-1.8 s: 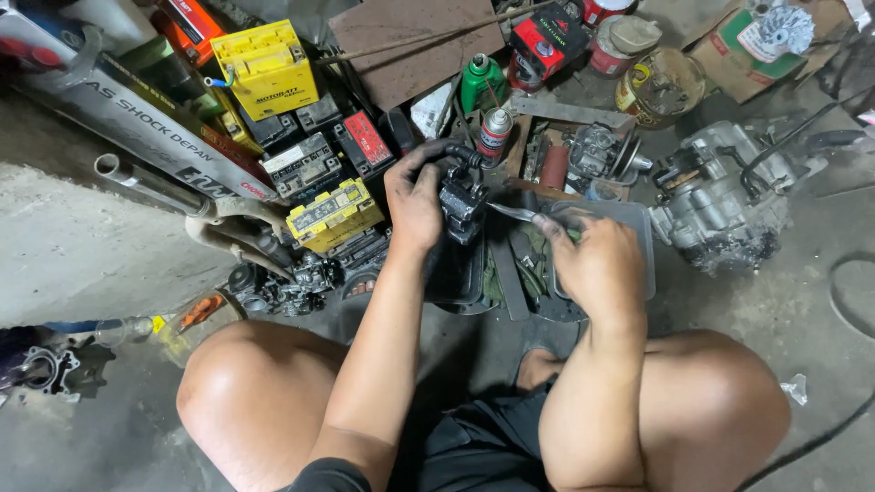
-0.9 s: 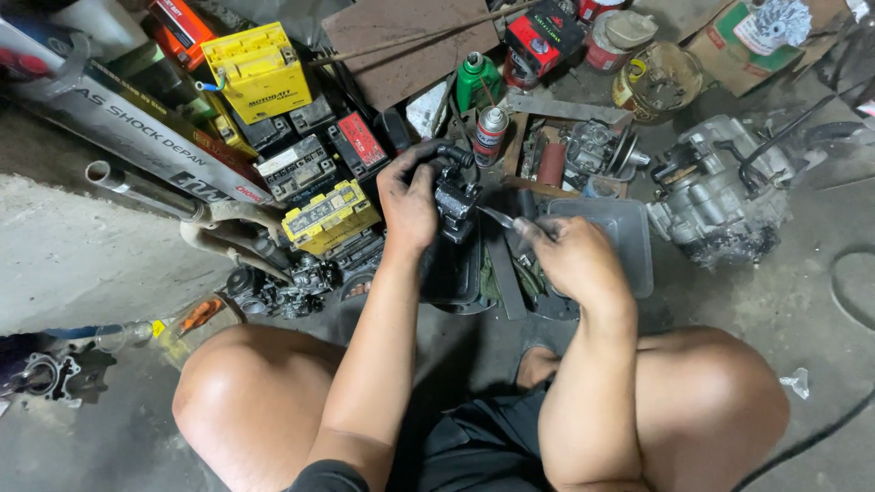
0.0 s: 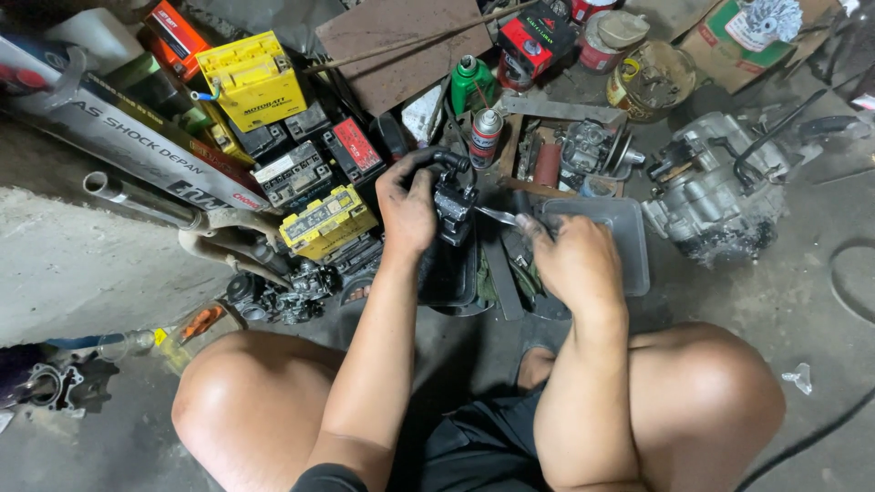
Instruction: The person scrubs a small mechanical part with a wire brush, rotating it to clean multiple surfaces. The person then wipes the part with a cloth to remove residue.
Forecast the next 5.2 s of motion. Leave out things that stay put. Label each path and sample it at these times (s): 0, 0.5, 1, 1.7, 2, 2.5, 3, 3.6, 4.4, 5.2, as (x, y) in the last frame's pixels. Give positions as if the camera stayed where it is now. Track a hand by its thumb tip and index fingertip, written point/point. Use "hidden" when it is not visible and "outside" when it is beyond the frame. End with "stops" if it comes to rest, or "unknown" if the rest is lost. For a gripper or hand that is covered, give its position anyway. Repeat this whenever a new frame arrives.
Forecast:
black brake caliper: (453, 205) (453, 204) (455, 206) (456, 204) (449, 202) (449, 202) (451, 208) (440, 207) (442, 200) (408, 194)
green-handled wire brush: (518, 221) (518, 214) (520, 216) (521, 219) (514, 223) (517, 225) (518, 220) (513, 218) (523, 224) (519, 196)
left hand: (432, 170)/(447, 154) (428, 171)/(448, 160) (433, 170)/(449, 155) (434, 168)/(452, 161) (426, 165)/(444, 158) (425, 169)/(442, 158) (428, 172)/(446, 162) (424, 174)/(437, 172) (440, 191)/(438, 167) (394, 167)/(407, 154)
right hand: (523, 221)/(542, 241) (528, 224)/(545, 209) (533, 220)/(551, 239) (528, 224)/(545, 226) (522, 222)/(520, 218) (527, 233)/(524, 233) (531, 228)/(523, 218) (525, 227)/(525, 219) (546, 232)/(553, 223) (534, 209)/(532, 211)

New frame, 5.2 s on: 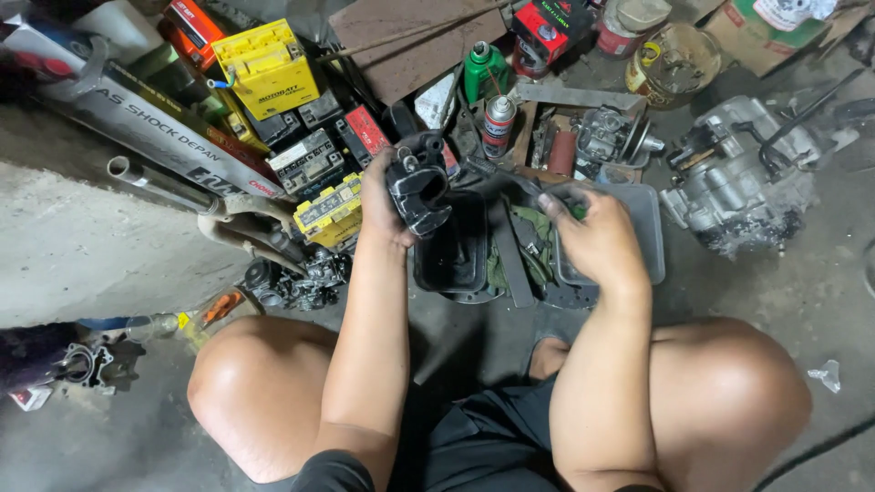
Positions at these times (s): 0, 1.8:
green-handled wire brush: (530, 187) (516, 204)
left hand: (404, 159)/(417, 145) (422, 149)/(431, 148)
right hand: (545, 201)/(544, 203) (520, 209)/(549, 227)

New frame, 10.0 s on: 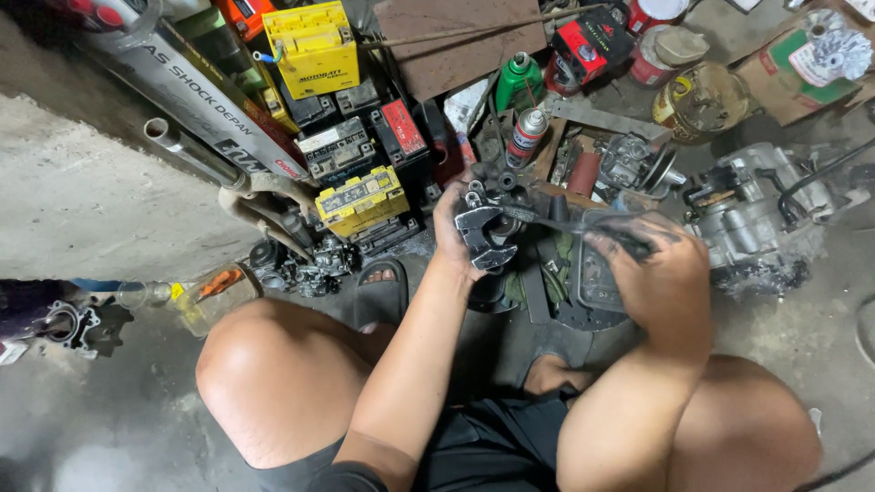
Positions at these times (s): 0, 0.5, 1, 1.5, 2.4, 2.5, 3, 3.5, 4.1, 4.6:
black brake caliper: (488, 228) (503, 231) (489, 229) (490, 233) (489, 249) (490, 252) (497, 256) (490, 257) (491, 251) (492, 245)
green-handled wire brush: (574, 228) (568, 214) (578, 219) (576, 220) (585, 224) (587, 227) (575, 231) (586, 228) (536, 193) (554, 165)
left hand: (476, 185)/(487, 174) (494, 186)/(500, 184) (493, 182)/(493, 187) (496, 189)/(500, 192) (480, 201)/(498, 175) (482, 203)/(486, 168) (495, 218)/(478, 169) (488, 215)/(500, 180) (499, 208)/(498, 192) (487, 197)/(496, 200)
right hand: (577, 232)/(598, 227) (568, 217)/(599, 222) (583, 222)/(605, 223) (589, 218)/(610, 221) (604, 234)/(618, 234) (605, 240)/(618, 238) (599, 247)/(600, 241) (605, 239)/(606, 239) (513, 238)/(539, 212) (504, 217)/(532, 222)

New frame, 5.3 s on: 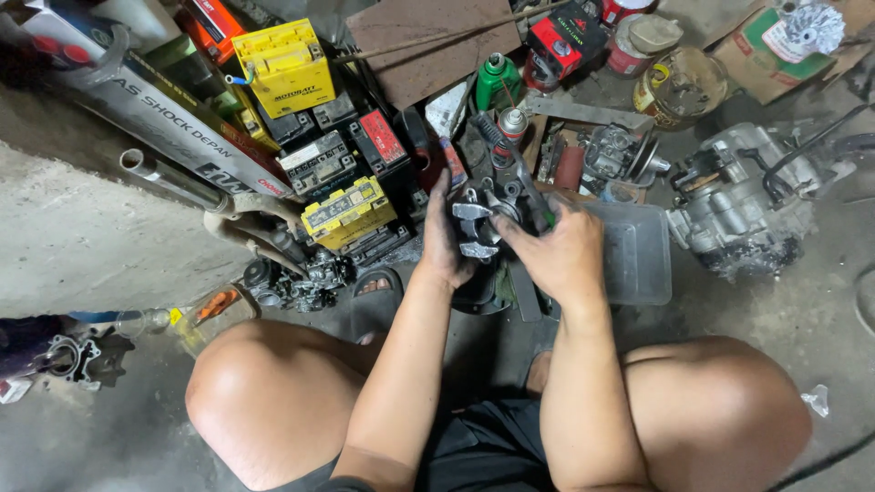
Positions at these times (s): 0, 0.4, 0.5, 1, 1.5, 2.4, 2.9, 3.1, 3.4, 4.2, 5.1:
black brake caliper: (481, 225) (479, 215) (466, 204) (459, 207) (462, 209) (445, 202) (460, 213) (464, 216) (465, 235) (465, 251) (468, 251)
green-handled wire brush: (520, 168) (518, 174) (535, 167) (517, 237) (525, 228) (544, 206) (538, 215) (537, 221) (547, 221) (527, 232) (541, 228)
left hand: (449, 159)/(491, 179) (479, 167)/(483, 186) (454, 163)/(465, 180) (436, 181)/(452, 174) (438, 185)/(454, 175) (418, 171)/(454, 164) (440, 181)/(462, 177) (445, 184)/(462, 182) (451, 197)/(476, 197) (467, 208)/(487, 226) (472, 216)/(486, 229)
right hand: (489, 215)/(532, 230) (504, 207)/(524, 213) (543, 197)/(544, 217) (528, 247)/(541, 251) (520, 260)/(524, 259) (565, 212)/(584, 234) (561, 214)/(568, 234) (558, 204)/(566, 217) (558, 210)/(570, 214) (535, 219)/(543, 221) (550, 217)/(562, 219)

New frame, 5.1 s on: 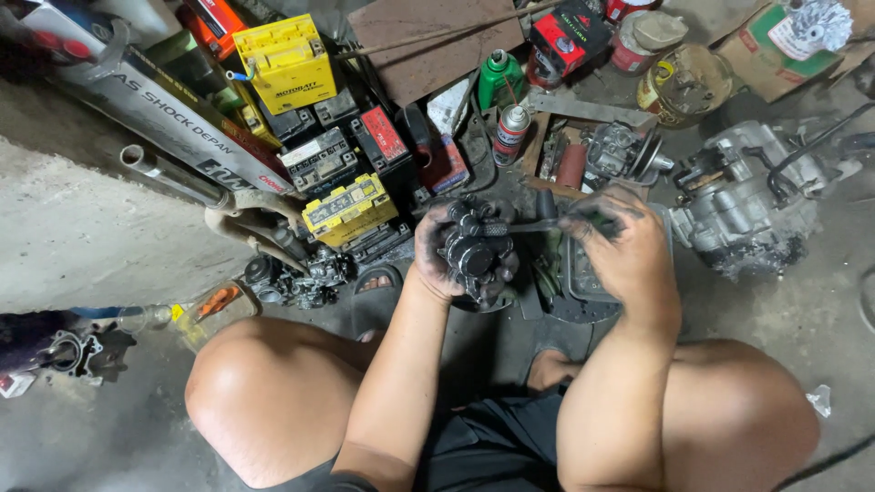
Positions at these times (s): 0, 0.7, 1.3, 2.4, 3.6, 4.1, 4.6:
left hand: (479, 213)/(493, 226) (462, 204)/(488, 218) (464, 191)/(492, 196) (453, 193)/(494, 216) (457, 197)/(496, 211) (450, 197)/(488, 208) (449, 191)/(485, 199)
right hand: (556, 214)/(568, 216) (563, 206)/(574, 225) (565, 227)/(584, 240) (566, 207)/(582, 217) (566, 210)/(575, 244) (569, 222)/(578, 243) (580, 240)/(604, 256)

